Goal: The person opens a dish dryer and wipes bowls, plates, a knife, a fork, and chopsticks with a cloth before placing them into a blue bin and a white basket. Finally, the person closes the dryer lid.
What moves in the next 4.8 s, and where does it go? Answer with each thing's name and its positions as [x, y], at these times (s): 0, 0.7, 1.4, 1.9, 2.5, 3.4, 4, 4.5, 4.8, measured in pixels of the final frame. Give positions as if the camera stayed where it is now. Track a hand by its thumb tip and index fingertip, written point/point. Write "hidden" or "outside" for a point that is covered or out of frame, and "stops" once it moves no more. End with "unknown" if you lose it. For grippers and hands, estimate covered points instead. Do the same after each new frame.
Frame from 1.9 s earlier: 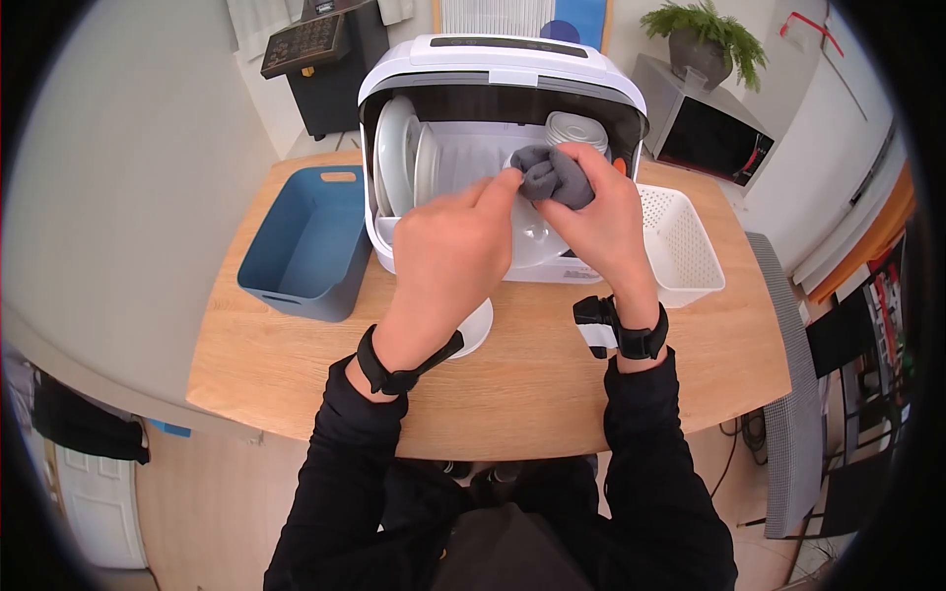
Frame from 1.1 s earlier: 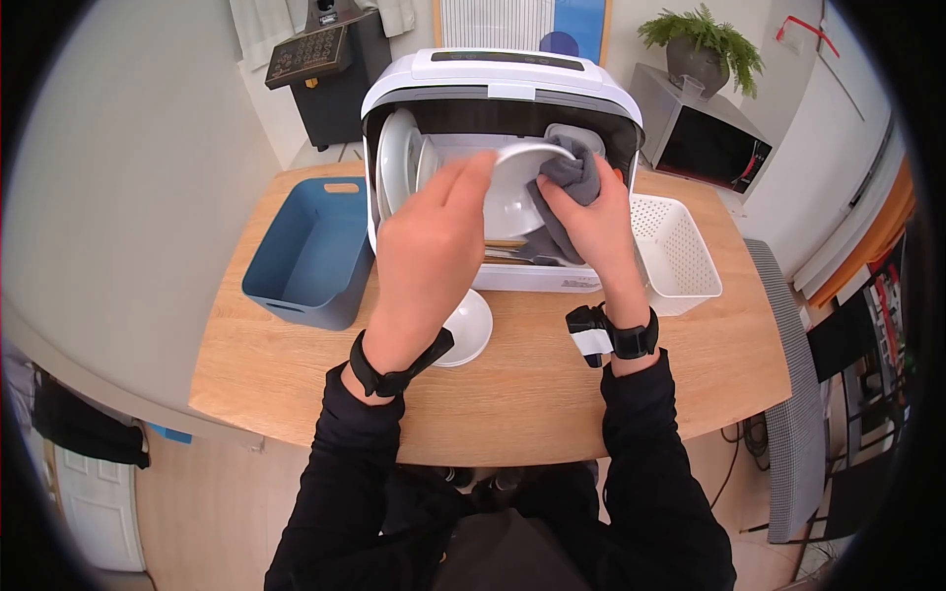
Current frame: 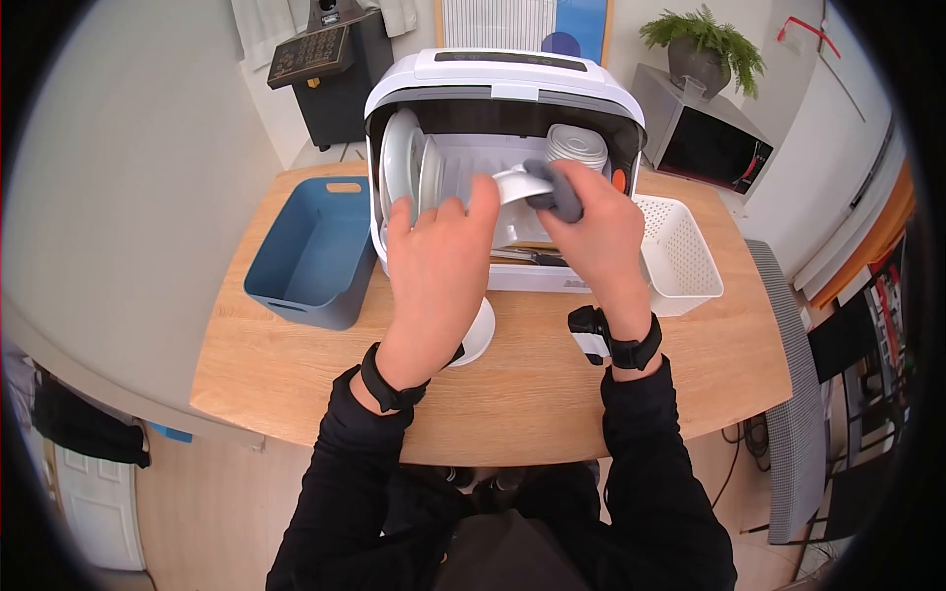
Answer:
gray cloth: [554, 189] [575, 180] [597, 186] [557, 196] [566, 200] [565, 208] [560, 217] [549, 225] [566, 213]
white bowl with handle tab: [516, 204] [523, 205] [550, 175] [521, 216] [555, 266] [559, 260] [544, 249] [503, 198] [521, 207]
left hand: [461, 216]/[475, 191] [478, 214]/[483, 184] [520, 213]/[504, 192] [490, 208]/[480, 211] [508, 217]/[522, 211] [496, 215]/[527, 211] [481, 195]/[496, 186] [456, 178]/[451, 169] [454, 174]/[456, 165]
right hand: [541, 202]/[549, 169] [555, 196]/[566, 155] [581, 158]/[595, 138] [543, 212]/[550, 177] [578, 176]/[571, 151] [576, 168]/[537, 176] [571, 188]/[540, 179] [535, 241]/[542, 162] [589, 158]/[535, 164]

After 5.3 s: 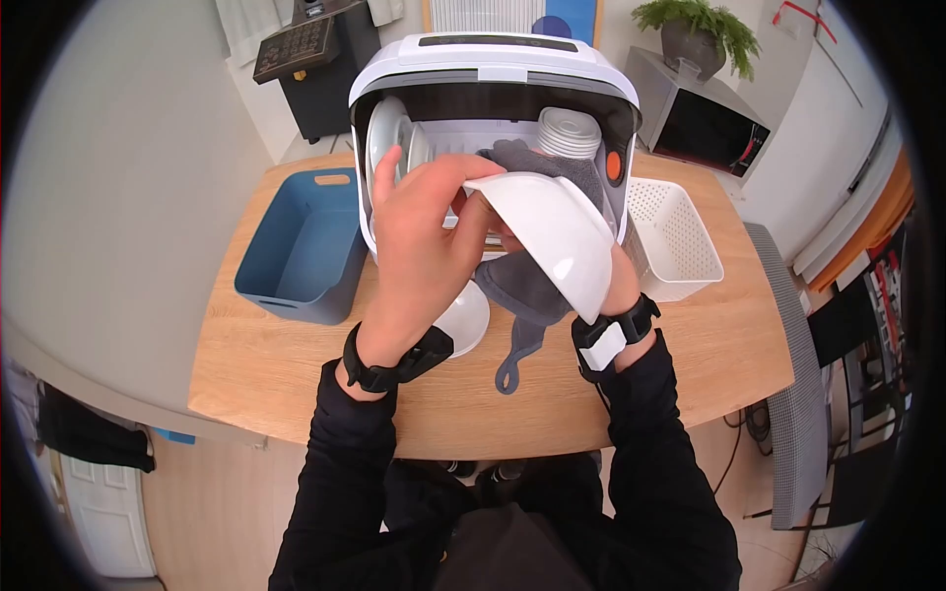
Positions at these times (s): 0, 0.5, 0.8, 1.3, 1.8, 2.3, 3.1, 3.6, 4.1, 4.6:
gray cloth: [532, 281] [605, 161] [516, 176] [533, 228] [569, 201] [561, 204] [603, 185] [611, 183] [606, 176] [502, 213]
white bowl with handle tab: [550, 236] [483, 161] [497, 186] [496, 205] [437, 286] [439, 308] [449, 309] stops
white bowl with handle tab: hidden hidden hidden hidden [523, 186] [523, 186] [523, 186] [533, 183] [533, 167] [511, 235]
left hand: [482, 191]/[491, 179] [431, 173]/[425, 162] [466, 187]/[456, 170] [454, 190]/[446, 181] [391, 275]/[395, 255] [399, 298]/[400, 279] [444, 235]/[427, 220] [517, 163]/[509, 150] [501, 143]/[497, 124] [466, 200]/[454, 188]
right hand: [562, 178]/[527, 158] [637, 143]/[638, 118] [519, 187]/[523, 151] [544, 235]/[534, 210] [581, 195]/[578, 164] [570, 200]/[567, 168] [613, 183]/[614, 156] [615, 185]/[616, 162] [614, 177]/[614, 155] [510, 222]/[499, 196]

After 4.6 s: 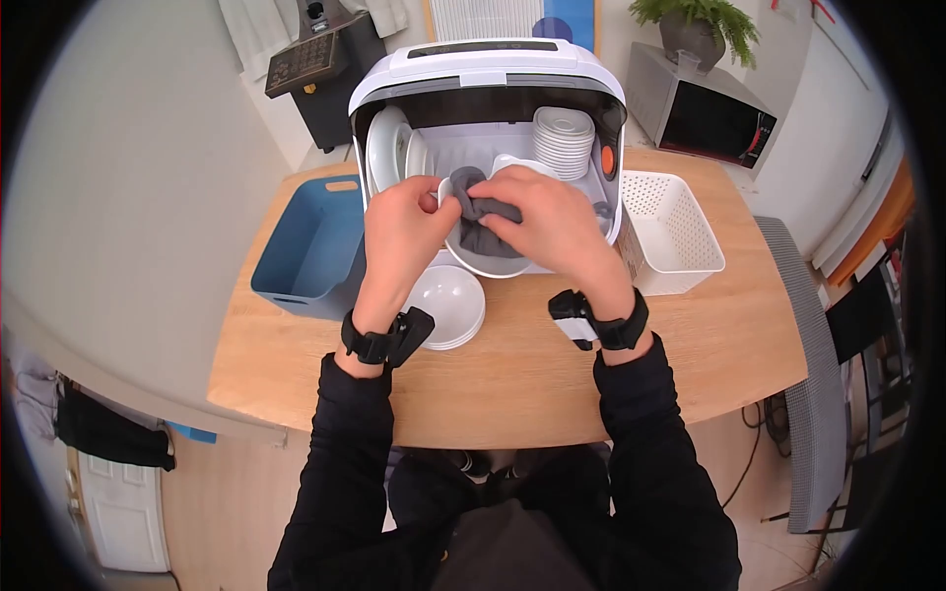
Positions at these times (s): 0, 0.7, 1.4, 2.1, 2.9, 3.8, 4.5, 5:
gray cloth: [482, 211] [495, 219] [510, 214] [506, 176] [500, 170] [536, 149] [482, 182] [543, 146]
white bowl with handle tab: [489, 230] [472, 230] [458, 221] [487, 243] [458, 216] [476, 167] [459, 220] [481, 174]
left hand: [450, 200]/[441, 190] [443, 201]/[442, 190] [428, 189]/[424, 175] [456, 193]/[454, 175] [445, 178]/[433, 141] [432, 185]/[422, 154] [421, 207]/[431, 181] [461, 196]/[441, 177]
right hand: [490, 219]/[479, 195] [510, 222]/[496, 206] [521, 203]/[512, 177] [497, 209]/[506, 142] [490, 190]/[500, 132] [514, 159]/[543, 110] [489, 201]/[477, 153] [514, 164]/[549, 111]

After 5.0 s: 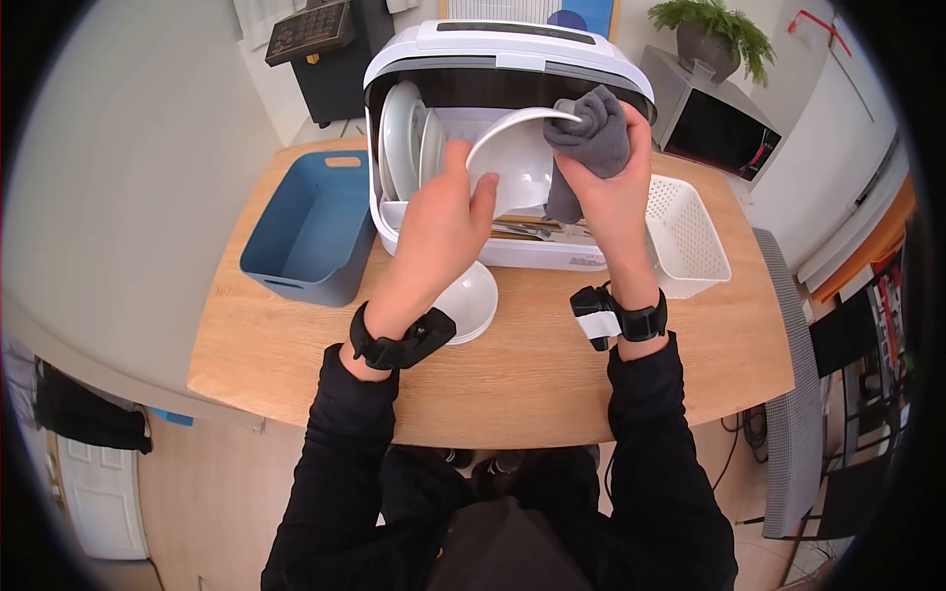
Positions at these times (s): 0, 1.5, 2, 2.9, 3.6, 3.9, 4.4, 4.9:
gray cloth: [588, 140] [558, 167] [582, 166] [607, 139] [632, 130] [621, 131] [633, 122] [564, 134]
white bowl with handle tab: [519, 161] [540, 234] [486, 187] [447, 289] [459, 291] stops
white bowl with handle tab: hidden hidden hidden [544, 176] [544, 176] [544, 176] [540, 168] [508, 194]
left hand: [494, 182]/[473, 160] [492, 182]/[513, 168] [433, 188]/[420, 176] [412, 273]/[418, 254] [427, 261]/[421, 249] [504, 167]/[496, 156] [523, 143]/[518, 128] [464, 167]/[451, 152]
right hand: [556, 155]/[598, 106] [547, 136]/[525, 134] [566, 137]/[575, 119] [605, 116]/[618, 92] [633, 121]/[654, 90] [626, 154]/[644, 99] [636, 142]/[655, 107] [588, 166]/[576, 106]

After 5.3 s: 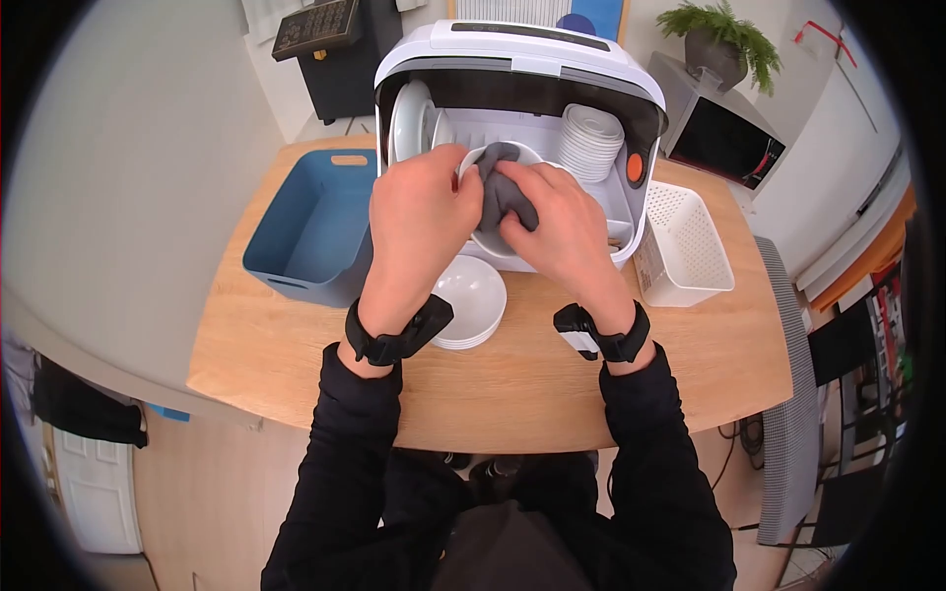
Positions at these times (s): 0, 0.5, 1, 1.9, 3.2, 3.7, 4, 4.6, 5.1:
gray cloth: [503, 192] [520, 209] [529, 212] [572, 150] [501, 283] [544, 156] [548, 173] [568, 163] [554, 171]
white bowl with handle tab: [503, 201] [512, 227] [485, 177] [550, 226] [496, 146] [531, 236] [523, 260] [513, 208] [517, 220]
left hand: [471, 171]/[465, 155] [484, 188]/[481, 170] [448, 151]/[446, 131] [511, 170]/[504, 148] [445, 118]/[439, 111] [514, 186]/[499, 139] [517, 208]/[506, 136] [482, 164]/[472, 146] [489, 171]/[479, 152]
right hand: [516, 212]/[501, 172] [541, 215]/[514, 193] [551, 217]/[535, 184] [600, 137]/[554, 130] [544, 152]/[485, 156] [554, 147]/[509, 169] [532, 178]/[524, 172] [540, 190]/[553, 129] [538, 193]/[552, 143]

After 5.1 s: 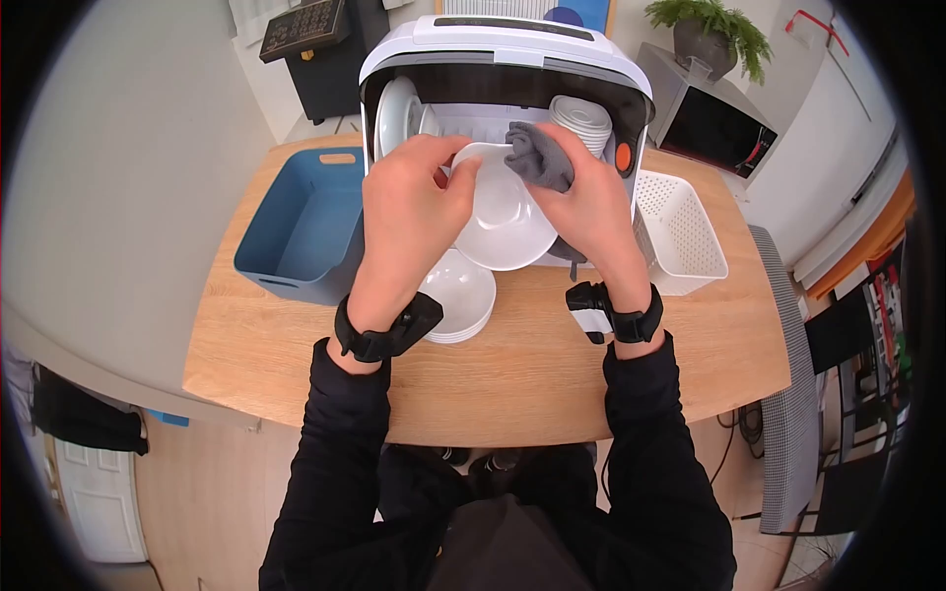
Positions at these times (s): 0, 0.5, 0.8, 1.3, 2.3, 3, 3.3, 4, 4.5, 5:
gray cloth: [540, 160] [589, 179] [587, 180] [614, 180] [645, 171] [617, 178] [511, 158] [580, 138] [548, 232] [545, 141]
white bowl with handle tab: [503, 208] [436, 255] [439, 275] [444, 286] [454, 289] stops
white bowl with handle tab: hidden [535, 183] [535, 183] [535, 183] [538, 180] [509, 177] [511, 199] [476, 194] [514, 168] [516, 201]
left hand: [473, 161]/[463, 142] [387, 232]/[386, 211] [395, 256]/[392, 239] [400, 273]/[395, 255] [509, 160]/[517, 148] [461, 151]/[459, 125] [464, 169]/[459, 144] [438, 161]/[440, 138] [462, 129]/[448, 111] [478, 151]/[488, 132]
right hand: [524, 182]/[537, 132] [567, 142]/[590, 106] [564, 146]/[589, 108] [598, 137]/[618, 103] [621, 153]/[658, 132] [606, 140]/[629, 123] [519, 194]/[523, 145] [581, 153]/[588, 103] [572, 125]/[545, 113] [543, 151]/[533, 118]

